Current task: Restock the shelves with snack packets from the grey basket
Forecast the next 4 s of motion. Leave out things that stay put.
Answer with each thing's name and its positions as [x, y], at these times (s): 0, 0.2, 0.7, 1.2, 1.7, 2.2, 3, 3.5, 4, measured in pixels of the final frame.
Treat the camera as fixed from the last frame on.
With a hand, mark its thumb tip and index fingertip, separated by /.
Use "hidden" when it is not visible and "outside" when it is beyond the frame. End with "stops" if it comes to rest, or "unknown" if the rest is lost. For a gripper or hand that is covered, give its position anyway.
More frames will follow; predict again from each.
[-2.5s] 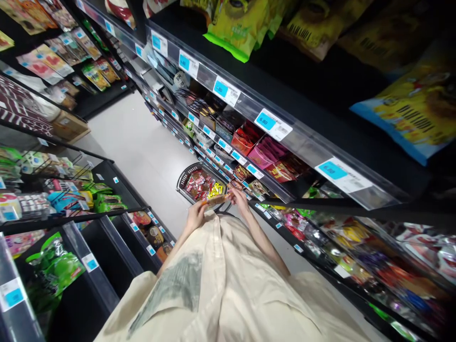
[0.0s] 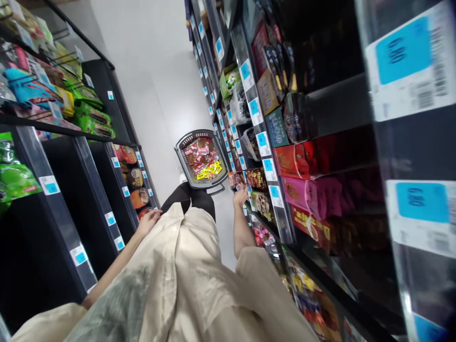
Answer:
left hand: [161, 213]/[161, 214] [157, 219]/[158, 219] [162, 220]/[162, 224] [161, 220]/[159, 227] [159, 221]/[157, 227] [156, 220]/[154, 226] [154, 218]/[154, 223] [170, 218]/[168, 212] [180, 207]/[172, 193]

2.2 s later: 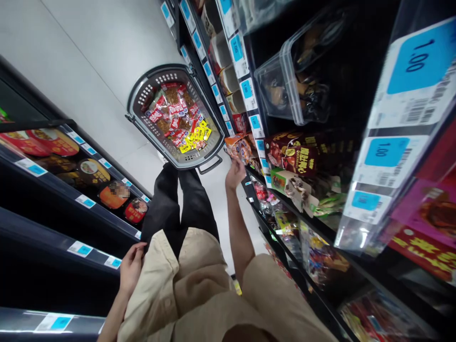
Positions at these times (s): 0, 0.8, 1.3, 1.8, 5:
bunch of yellow snack packets: [197, 137] [197, 137] [197, 137] [197, 134] [182, 156]
left hand: [144, 245]/[146, 246] [141, 243]/[144, 244] [164, 225]/[159, 216] [172, 204]/[154, 189] [155, 212]/[152, 202]
right hand: [236, 159]/[234, 154] [250, 142]/[253, 135] [215, 152]/[215, 149] [199, 143]/[203, 136] [184, 163]/[187, 160]

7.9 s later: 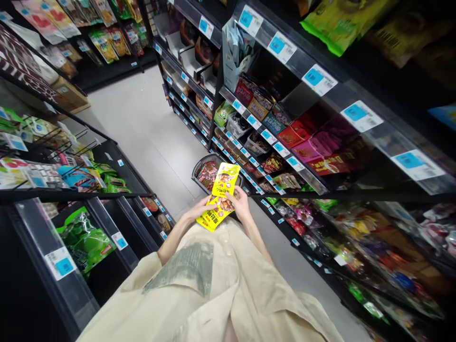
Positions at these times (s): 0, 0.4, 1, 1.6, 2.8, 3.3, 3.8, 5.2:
bunch of yellow snack packets: [219, 198] [220, 201] [218, 202] [211, 199] [215, 210] [227, 216] [239, 210] [212, 166]
left hand: [218, 208]/[220, 198] [215, 215]/[218, 198] [211, 205]/[210, 190] [206, 208]/[205, 191] [221, 214]/[216, 200] [234, 225]/[236, 204] [237, 204]/[232, 203] [209, 161]/[208, 163]
right hand: [225, 194]/[228, 190] [236, 192]/[234, 191] [235, 201]/[230, 198] [223, 209]/[219, 210] [213, 205]/[219, 192] [230, 213]/[231, 200] [248, 204]/[251, 203] [208, 166]/[209, 168]

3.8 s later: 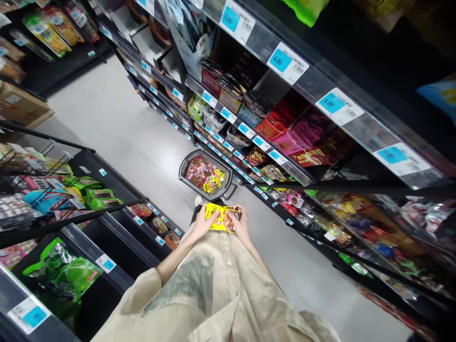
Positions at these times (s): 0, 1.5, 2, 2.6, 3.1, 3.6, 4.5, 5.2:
bunch of yellow snack packets: [221, 218] [185, 175] [188, 174] [196, 186] [217, 156] [222, 148] stops
left hand: [218, 212]/[214, 210] [180, 172]/[182, 172] [187, 184]/[186, 179] [188, 194]/[193, 187] [196, 190]/[197, 191] [193, 198]/[194, 200] stops
right hand: [229, 210]/[233, 207] [180, 177]/[184, 178] [181, 173]/[187, 172] [193, 188]/[195, 185] [219, 158]/[221, 158] [226, 151]/[227, 149] stops

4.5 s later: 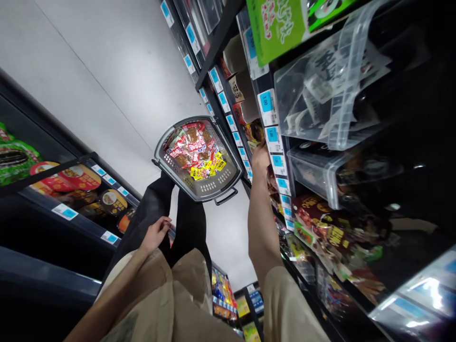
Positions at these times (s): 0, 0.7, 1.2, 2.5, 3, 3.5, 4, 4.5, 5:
left hand: [170, 223]/[171, 222] [169, 224]/[171, 223] [169, 224]/[171, 222] [244, 144]/[250, 130] [210, 168]/[216, 163] [150, 182]/[153, 180] [177, 163]/[180, 159] [179, 153]/[177, 144] [182, 161]/[183, 159]
right hand: [261, 151]/[260, 147] [261, 160]/[265, 148] [260, 149]/[261, 146] [257, 151]/[257, 147] [254, 140]/[258, 134] [244, 142]/[253, 134] [240, 153]/[255, 144] [195, 161]/[196, 163] [202, 162]/[206, 163]

